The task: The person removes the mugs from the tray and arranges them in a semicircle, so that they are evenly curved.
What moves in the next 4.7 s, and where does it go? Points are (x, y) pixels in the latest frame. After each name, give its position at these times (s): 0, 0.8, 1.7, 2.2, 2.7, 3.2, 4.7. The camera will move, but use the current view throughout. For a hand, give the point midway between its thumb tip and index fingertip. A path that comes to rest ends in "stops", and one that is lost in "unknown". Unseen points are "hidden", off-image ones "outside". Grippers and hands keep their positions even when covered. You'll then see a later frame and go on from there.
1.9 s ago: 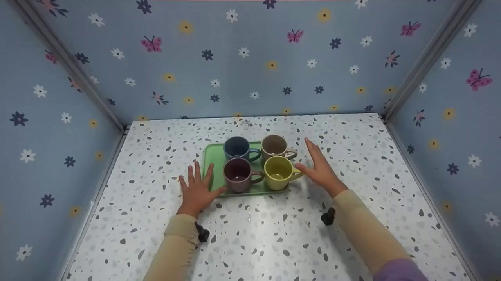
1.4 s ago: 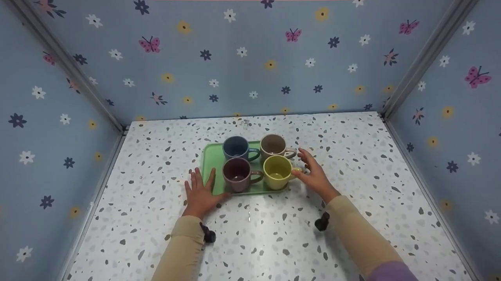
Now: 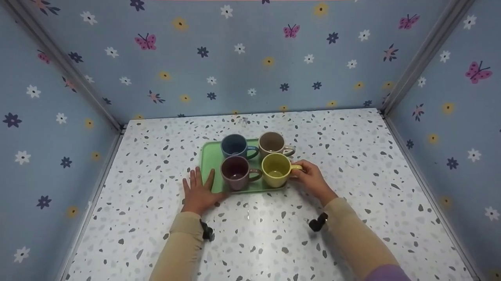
yellow mug: (276, 169) (295, 164) (311, 164) (314, 161) (314, 152) (315, 146) (314, 146)
right hand: (284, 165) (304, 160) (320, 160) (322, 157) (324, 146) (323, 140) (304, 118)

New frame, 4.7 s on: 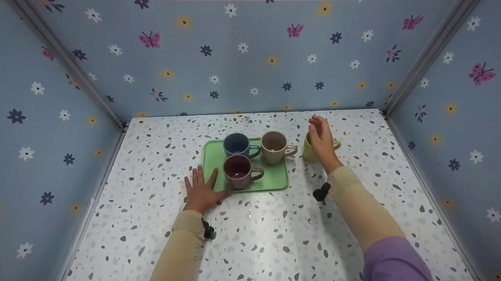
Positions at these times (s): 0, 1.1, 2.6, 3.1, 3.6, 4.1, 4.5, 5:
beige mug: (273, 148) (274, 147) (278, 153) (284, 157) (295, 160) (307, 163) (315, 167) (325, 167)
right hand: (306, 118) (282, 142) (287, 149) (295, 153) (305, 156) (316, 158) (324, 162) (334, 162)

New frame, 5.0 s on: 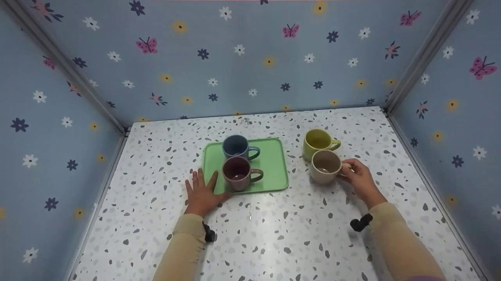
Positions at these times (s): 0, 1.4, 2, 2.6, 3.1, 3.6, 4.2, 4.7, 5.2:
beige mug: (325, 166) (340, 160) stops
right hand: (334, 161) (348, 155) (350, 154) (350, 154) (350, 153) (350, 152) (350, 152) (352, 143) (342, 128)

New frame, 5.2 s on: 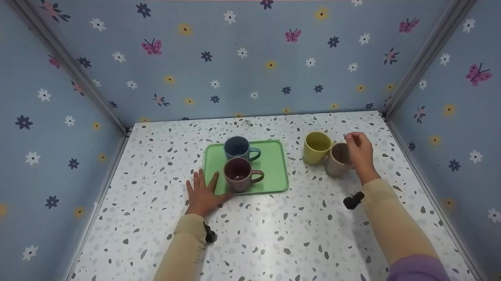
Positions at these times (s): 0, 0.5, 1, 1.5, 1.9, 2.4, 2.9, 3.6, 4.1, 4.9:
maroon mug: (238, 174) (238, 174) (238, 174) (238, 174) (238, 174) (238, 174) (240, 173) (254, 169) (264, 167) (283, 169)
right hand: (342, 131) (306, 132) (276, 141) (256, 156) (249, 164) (247, 168) (249, 167) (263, 163) (274, 161) (293, 163)

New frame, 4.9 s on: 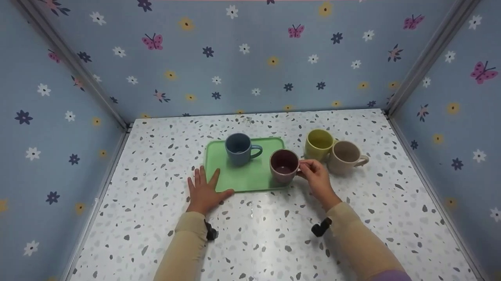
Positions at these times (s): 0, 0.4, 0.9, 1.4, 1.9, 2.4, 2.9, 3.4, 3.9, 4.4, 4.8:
maroon mug: (284, 166) (296, 169) (310, 171) (323, 175) (329, 177) (335, 180) (342, 181) (346, 181) (348, 181) stops
right hand: (294, 160) (305, 163) (320, 166) (332, 170) (338, 172) (344, 175) (350, 175) (355, 174) (357, 174) (365, 171) (373, 154)

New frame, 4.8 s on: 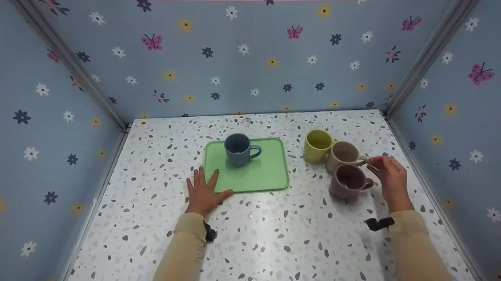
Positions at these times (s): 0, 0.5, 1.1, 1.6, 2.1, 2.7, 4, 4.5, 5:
blue mug: (238, 149) (238, 149) (238, 149) (238, 149) (238, 149) (238, 149) (239, 150) (244, 151) (252, 150)
right hand: (372, 154) (350, 136) (309, 128) (285, 132) (265, 137) (250, 141) (247, 144) (253, 145) (261, 145)

